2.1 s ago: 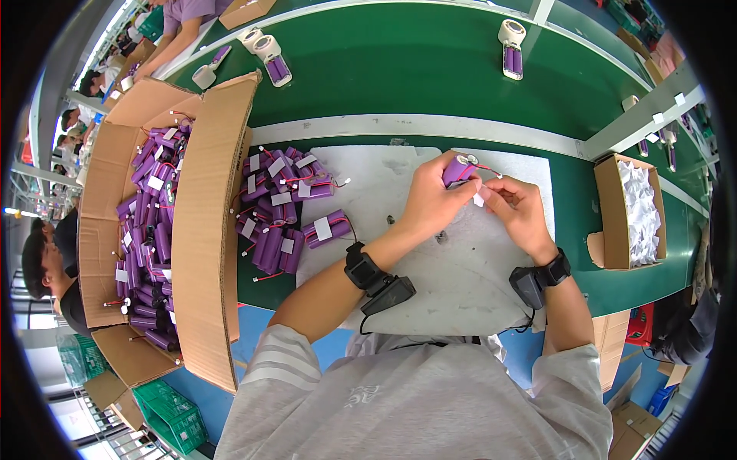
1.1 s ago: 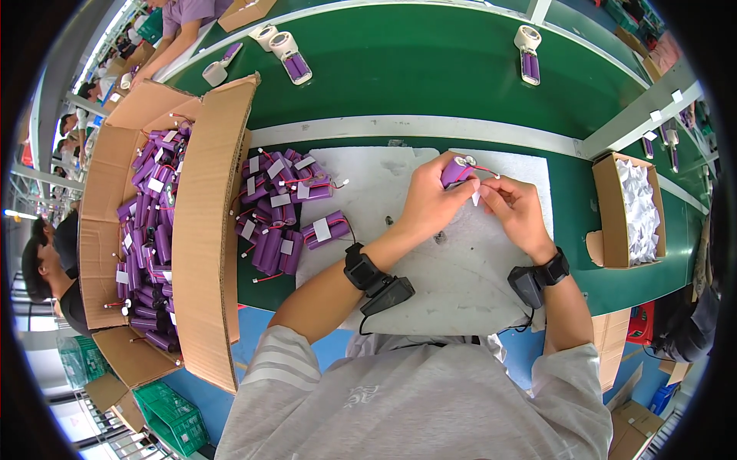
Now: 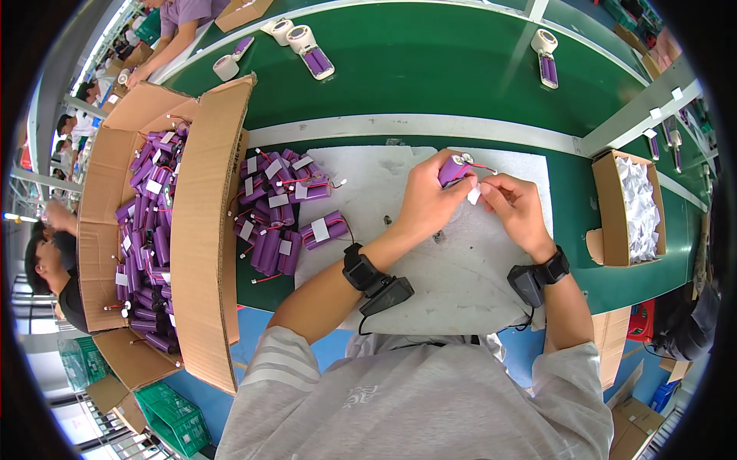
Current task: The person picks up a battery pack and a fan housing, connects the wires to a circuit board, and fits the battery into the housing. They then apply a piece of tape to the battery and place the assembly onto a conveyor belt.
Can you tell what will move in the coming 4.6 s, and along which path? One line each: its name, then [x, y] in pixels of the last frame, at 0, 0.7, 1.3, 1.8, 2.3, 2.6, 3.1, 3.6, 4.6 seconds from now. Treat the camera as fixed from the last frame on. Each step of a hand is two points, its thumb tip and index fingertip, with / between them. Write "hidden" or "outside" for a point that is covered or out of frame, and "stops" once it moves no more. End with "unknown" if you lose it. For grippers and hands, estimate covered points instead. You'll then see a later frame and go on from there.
purple battery pack: [453, 170] [455, 171] [453, 170] [454, 170] [456, 172] [452, 169] [453, 171] [443, 166] [406, 128]
white fan housing: [280, 30] [280, 30] [280, 30] [280, 30] [280, 30] [280, 30] [280, 30] [280, 30] [363, 15]
left hand: [473, 177]/[466, 168] [477, 179]/[470, 168] [475, 179]/[469, 168] [473, 179]/[469, 169] [472, 184]/[469, 171] [472, 179]/[467, 167] [475, 181]/[470, 170] [468, 169]/[460, 162] [408, 125]/[396, 120]
right hand: [483, 188]/[477, 188] [479, 193]/[479, 189] [480, 189]/[482, 182] [482, 190]/[482, 183] [478, 193]/[480, 188] [480, 193]/[478, 186] [478, 189]/[475, 186] [550, 143]/[545, 137] [383, 17]/outside

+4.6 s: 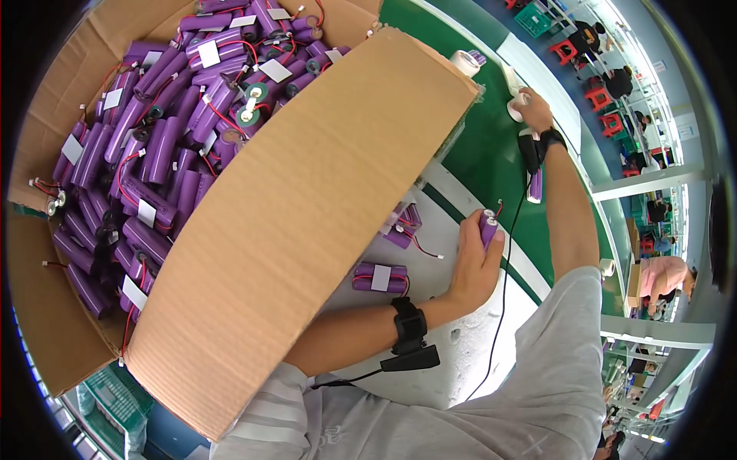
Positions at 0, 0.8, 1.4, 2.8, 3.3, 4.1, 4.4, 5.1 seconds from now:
purple battery pack: [488, 229] [510, 238] [506, 326] [479, 351] [489, 353] [508, 346] [509, 345] [496, 352]
white fan housing: [516, 98] [504, 345] [516, 332] [492, 318] stops
small green circuit board: hidden [476, 307] [474, 316] [475, 320] [477, 321] [484, 320] stops
left hand: [496, 232]/[482, 213] [523, 257]/[515, 220] [476, 328]/[491, 306] [472, 322]/[485, 325] [473, 331]/[485, 326] [484, 333]/[486, 325] [494, 329]/[489, 323] [478, 331]/[491, 321]
right hand: [511, 102]/[522, 87] [515, 308]/[515, 300] [497, 322]/[513, 308] [473, 343]/[489, 337] [475, 342]/[491, 339] [494, 333]/[499, 324] [493, 331]/[499, 323] [481, 335]/[485, 329]

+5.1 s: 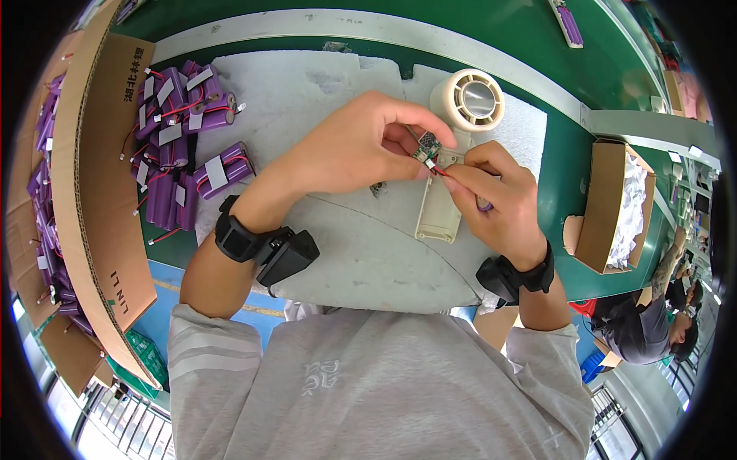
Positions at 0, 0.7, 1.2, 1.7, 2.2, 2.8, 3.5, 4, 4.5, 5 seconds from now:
purple battery pack: [485, 202] [489, 196] [489, 194] [486, 192] [488, 188] [488, 178] [491, 176] [494, 181] [494, 187] [489, 191]
small green circuit board: [427, 147] [434, 144] [441, 139] [438, 145] [455, 143] [461, 142] [463, 145] [456, 146] [450, 152] [449, 154]
left hand: [426, 177]/[447, 155] [429, 169]/[446, 140] [425, 165]/[439, 135] [430, 169]/[445, 141] [432, 156]/[466, 130] [428, 150]/[450, 132] [435, 156]/[454, 135] [435, 162]/[460, 131] [430, 167]/[457, 139] [435, 169]/[453, 141]
right hand: [450, 181]/[450, 170] [452, 175]/[452, 166] [452, 173]/[451, 162] [451, 173]/[452, 165] [459, 161]/[470, 129] [455, 154]/[470, 128] [458, 155]/[470, 128] [464, 157]/[474, 142] [465, 164]/[470, 149] [463, 166]/[467, 150]

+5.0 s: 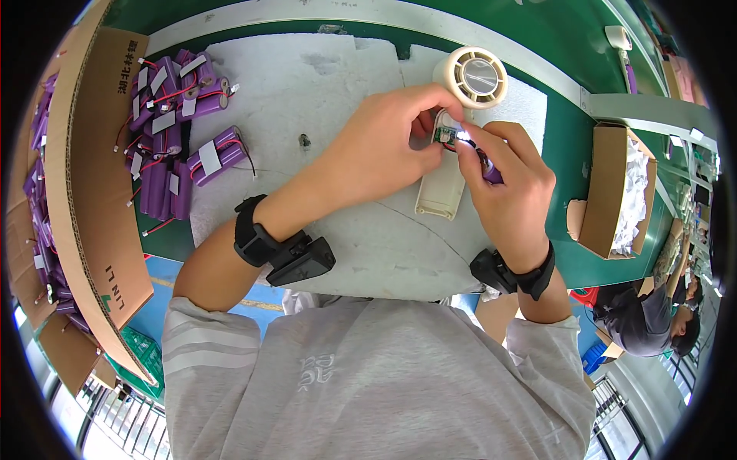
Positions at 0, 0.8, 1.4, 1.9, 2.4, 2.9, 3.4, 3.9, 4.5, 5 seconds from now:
purple battery pack: [492, 171] [488, 173] [502, 168] [492, 199] [503, 182] [494, 183] [440, 173] [434, 167] [428, 157] [426, 160]
white fan housing: [458, 131] [458, 131] [458, 131] [454, 118] [443, 108] [444, 110] [440, 111] stops
small green circuit board: [449, 135] [448, 135] [460, 141] [456, 125] [439, 112] [442, 118] [443, 121] [442, 122] [437, 120] [435, 118]
left hand: [434, 150]/[453, 121] [438, 144]/[458, 118] [441, 140]/[462, 126] [430, 122]/[462, 116] [423, 125]/[448, 107] [431, 127]/[451, 108] [430, 126]/[449, 111] [431, 126]/[447, 113] [427, 150]/[448, 115] [428, 158]/[450, 114]
right hand: [464, 147]/[468, 130] [467, 148]/[469, 129] [467, 141]/[482, 136] [472, 185]/[462, 148] [503, 238]/[464, 129] [505, 237]/[476, 121] [441, 204]/[447, 141] [435, 203]/[442, 159] [428, 198]/[444, 167] [427, 195]/[443, 131]

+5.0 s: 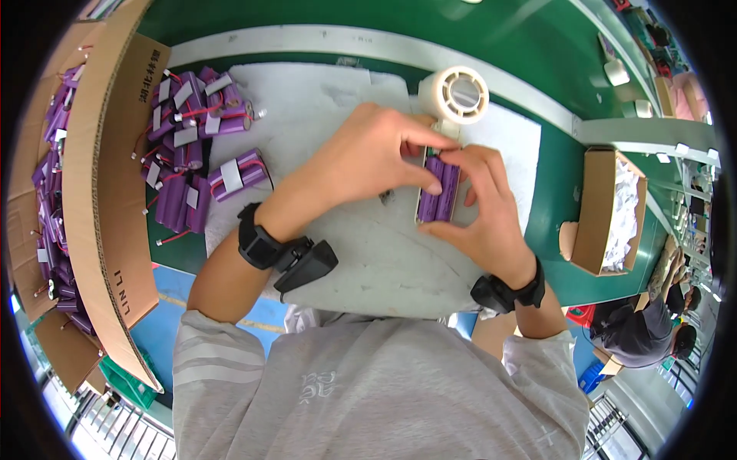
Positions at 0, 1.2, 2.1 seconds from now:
purple battery pack: [438, 189] outside outside
white fan housing: [446, 143] outside outside
small green circuit board: [441, 151] outside hidden
purple battery pack: [221, 86] [221, 86] outside
left hand: [433, 187]/[453, 146] [447, 166]/[458, 138] [447, 163]/[456, 149]
right hand: [431, 220]/[447, 162] [445, 70]/[439, 21] outside

